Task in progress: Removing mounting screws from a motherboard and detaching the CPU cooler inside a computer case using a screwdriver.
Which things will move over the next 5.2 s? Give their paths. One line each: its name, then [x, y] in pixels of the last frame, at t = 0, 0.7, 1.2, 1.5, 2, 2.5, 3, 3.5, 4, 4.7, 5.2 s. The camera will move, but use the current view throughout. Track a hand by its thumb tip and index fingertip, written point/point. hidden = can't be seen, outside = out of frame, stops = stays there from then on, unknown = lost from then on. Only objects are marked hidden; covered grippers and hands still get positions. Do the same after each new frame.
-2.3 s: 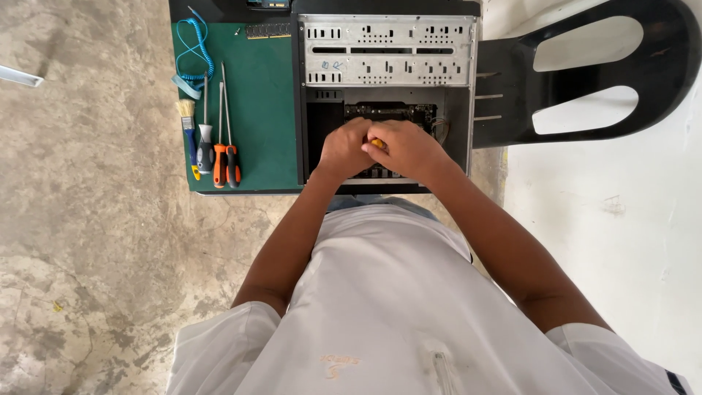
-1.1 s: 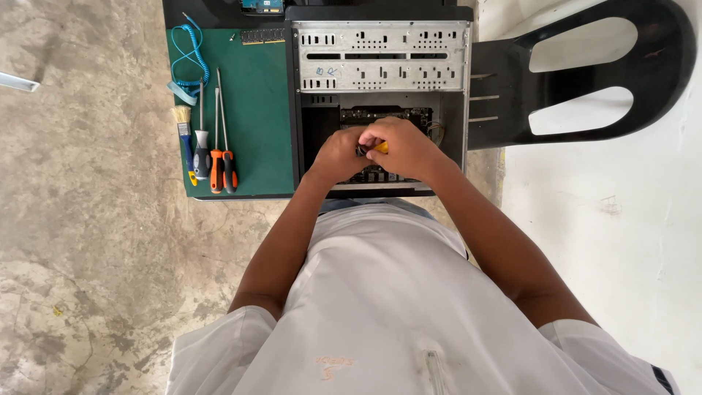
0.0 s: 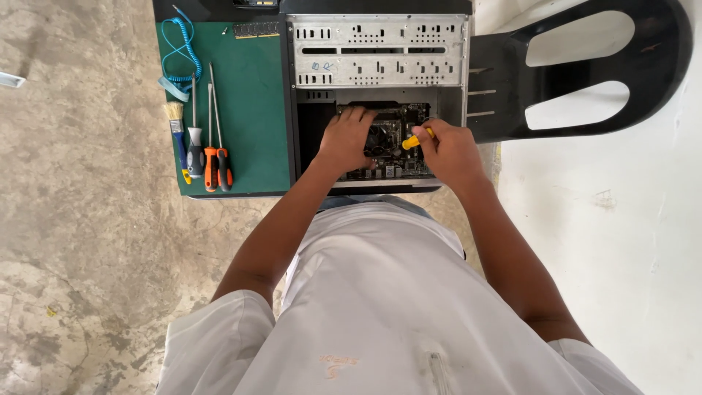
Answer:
yellow-handled screwdriver: [415, 139] [412, 144] [424, 136] [435, 132] [440, 127] [438, 125] [437, 125] [430, 120] [417, 123] [428, 118] [411, 117]
black CPU cooler fan: [375, 139] [378, 137] [376, 136] [370, 119] [341, 106] [219, 94] [244, 110] [249, 112] [254, 111] [255, 66] [257, 70]
left hand: [375, 166]/[374, 114] [369, 158]/[375, 124] [369, 157]/[373, 121] [362, 144]/[368, 107] [340, 138]/[340, 90] [243, 113]/[205, 81] [262, 125]/[231, 107] [264, 128]/[236, 107] [252, 132]/[254, 98] [255, 89]/[256, 48] [263, 96]/[247, 71]
right hand: [418, 127]/[421, 130] [417, 131]/[418, 134] [435, 126]/[435, 130] [448, 121]/[446, 128] [458, 115]/[453, 121] [459, 111]/[452, 118] [457, 111]/[452, 118] [449, 107]/[444, 113] [435, 111]/[430, 117] [446, 106]/[444, 112] [437, 114]/[430, 113]

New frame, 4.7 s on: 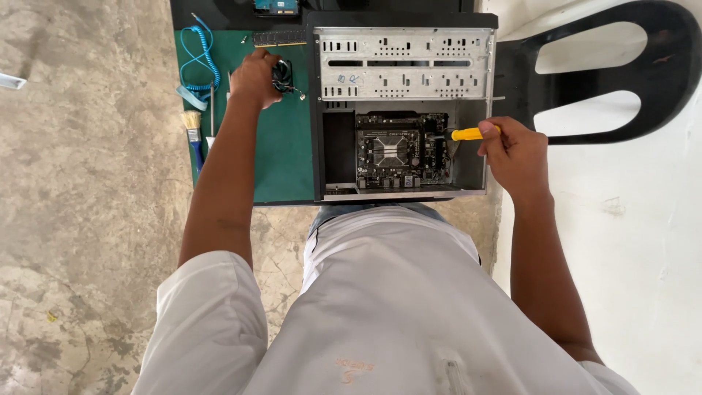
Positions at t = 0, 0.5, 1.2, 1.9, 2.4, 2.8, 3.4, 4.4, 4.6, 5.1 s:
yellow-handled screwdriver: [464, 135] [451, 136] [295, 154] [214, 161] [220, 157] stops
left hand: [276, 99]/[279, 57] [288, 107]/[271, 82] [303, 147]/[305, 151] [223, 163]/[210, 164] [226, 163]/[215, 163] [225, 166]/[217, 164] [224, 169]/[216, 163] [226, 177]/[215, 169] [226, 176]/[212, 168] [260, 140]/[264, 131]
right hand: [485, 125]/[480, 129] [478, 133]/[469, 132] [346, 222]/[331, 187] [384, 210]/[380, 202] [388, 210]/[383, 202] [451, 168]/[449, 157] [414, 171]/[413, 139] [393, 170]/[397, 138] [410, 164]/[411, 139] [421, 158]/[417, 151]

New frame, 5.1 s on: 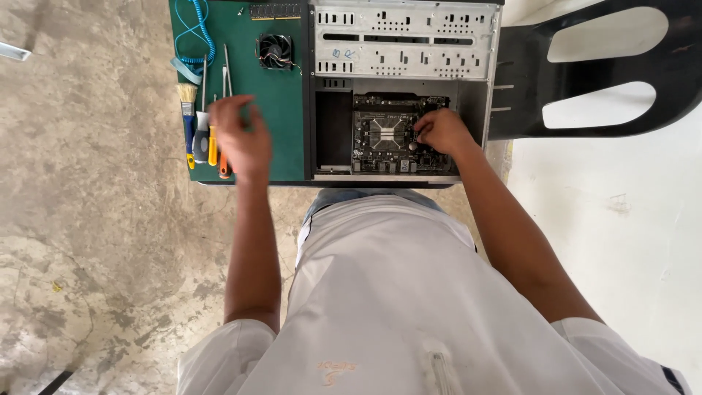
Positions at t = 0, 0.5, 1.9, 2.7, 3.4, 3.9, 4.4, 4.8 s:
left hand: [249, 110]/[253, 100] [377, 144]/[367, 127] [357, 140]/[360, 137] [361, 132]/[363, 133] [358, 137]/[361, 132] [361, 142]/[359, 133] [360, 134]/[359, 133] [363, 135]/[360, 133]
right hand: [419, 139]/[415, 132] [410, 144]/[409, 132] [414, 140]/[407, 131] [413, 142]/[407, 131] [414, 142]/[408, 133] [414, 143]/[408, 136] [402, 152]/[411, 157] [407, 136]/[410, 147]

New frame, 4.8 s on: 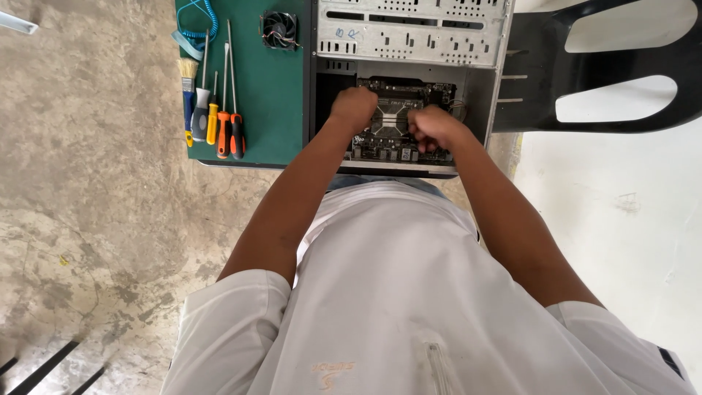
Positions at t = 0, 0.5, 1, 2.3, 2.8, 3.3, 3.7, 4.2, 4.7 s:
left hand: [363, 119]/[360, 116] [360, 115]/[361, 115] [359, 113]/[358, 116] [361, 124]/[358, 113] [360, 125]/[359, 114] [362, 125]/[360, 117] [362, 126]/[360, 117] [370, 91]/[370, 89] [255, 100]/[247, 93]
right hand: [409, 121]/[411, 132] [411, 113]/[417, 121] [410, 111]/[415, 111] [400, 134]/[403, 118] [396, 127]/[403, 120] [399, 133]/[403, 118] [401, 123]/[401, 120] [421, 101]/[414, 104] [412, 106]/[408, 108]

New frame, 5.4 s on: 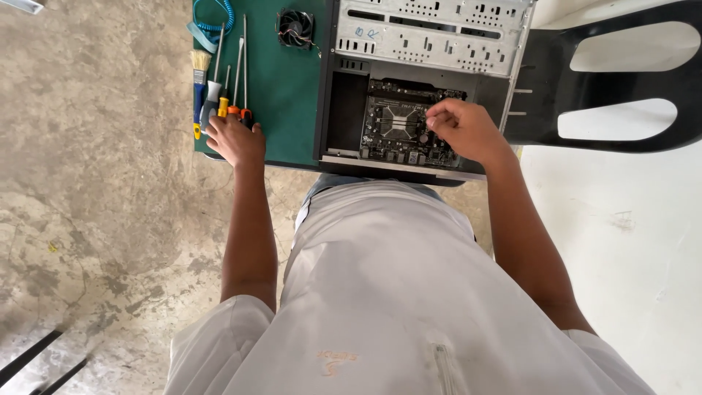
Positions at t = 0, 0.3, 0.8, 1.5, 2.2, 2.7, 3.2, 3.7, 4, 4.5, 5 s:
black and orange screwdriver: [246, 112] [258, 110] [253, 112] [252, 101] [455, 136] [440, 92] [422, 88] [416, 86] [414, 87] [403, 79] [393, 90]
left hand: [257, 129]/[240, 123] [256, 117]/[246, 122] [232, 114]/[212, 111] [258, 116]/[253, 119] [446, 154]/[449, 158] [414, 102]/[427, 84] [395, 99]/[406, 98] [393, 96]/[405, 95] [395, 96]/[405, 95] [384, 92]/[384, 105] [399, 108]/[395, 103]
right hand: [434, 121]/[429, 116] [425, 128]/[417, 121] [435, 131]/[427, 124] [430, 134]/[424, 128] [464, 169]/[490, 128] [423, 93]/[443, 82] [403, 89]/[421, 78] [396, 89]/[414, 73] [395, 87]/[413, 74] [391, 73]/[419, 70] [416, 104]/[401, 110]

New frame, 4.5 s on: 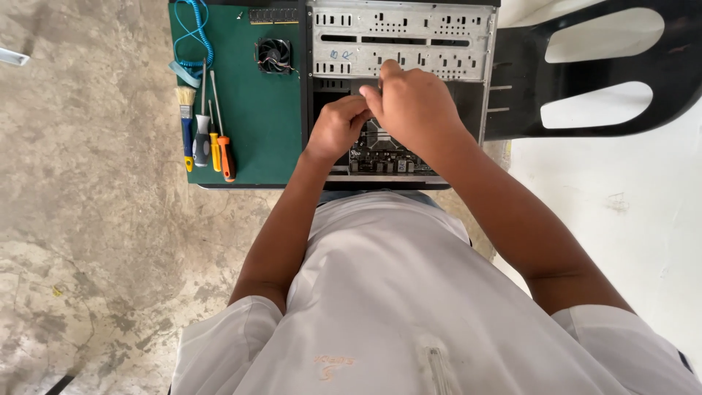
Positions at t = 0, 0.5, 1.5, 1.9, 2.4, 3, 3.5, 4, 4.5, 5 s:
black and orange screwdriver: [378, 94] [369, 107] [377, 95] [381, 100] [383, 105] [385, 101] [385, 103] [378, 99] [414, 96] [470, 104]
left hand: [362, 109]/[363, 121] [377, 122]/[372, 118] [390, 109]/[380, 113] [393, 109]/[384, 113] [385, 111]/[380, 113] [386, 110]/[384, 112] [387, 108]/[382, 112] [384, 109]/[383, 111] [387, 116]/[387, 111] [436, 120]/[441, 123]
right hand: [365, 91]/[391, 85] [391, 118]/[378, 126] [385, 112]/[373, 110] [370, 109]/[395, 89] [396, 108]/[373, 98] [379, 117]/[379, 69] [368, 117]/[387, 62] [367, 120]/[385, 64] [403, 106]/[417, 90] [469, 99]/[479, 90]

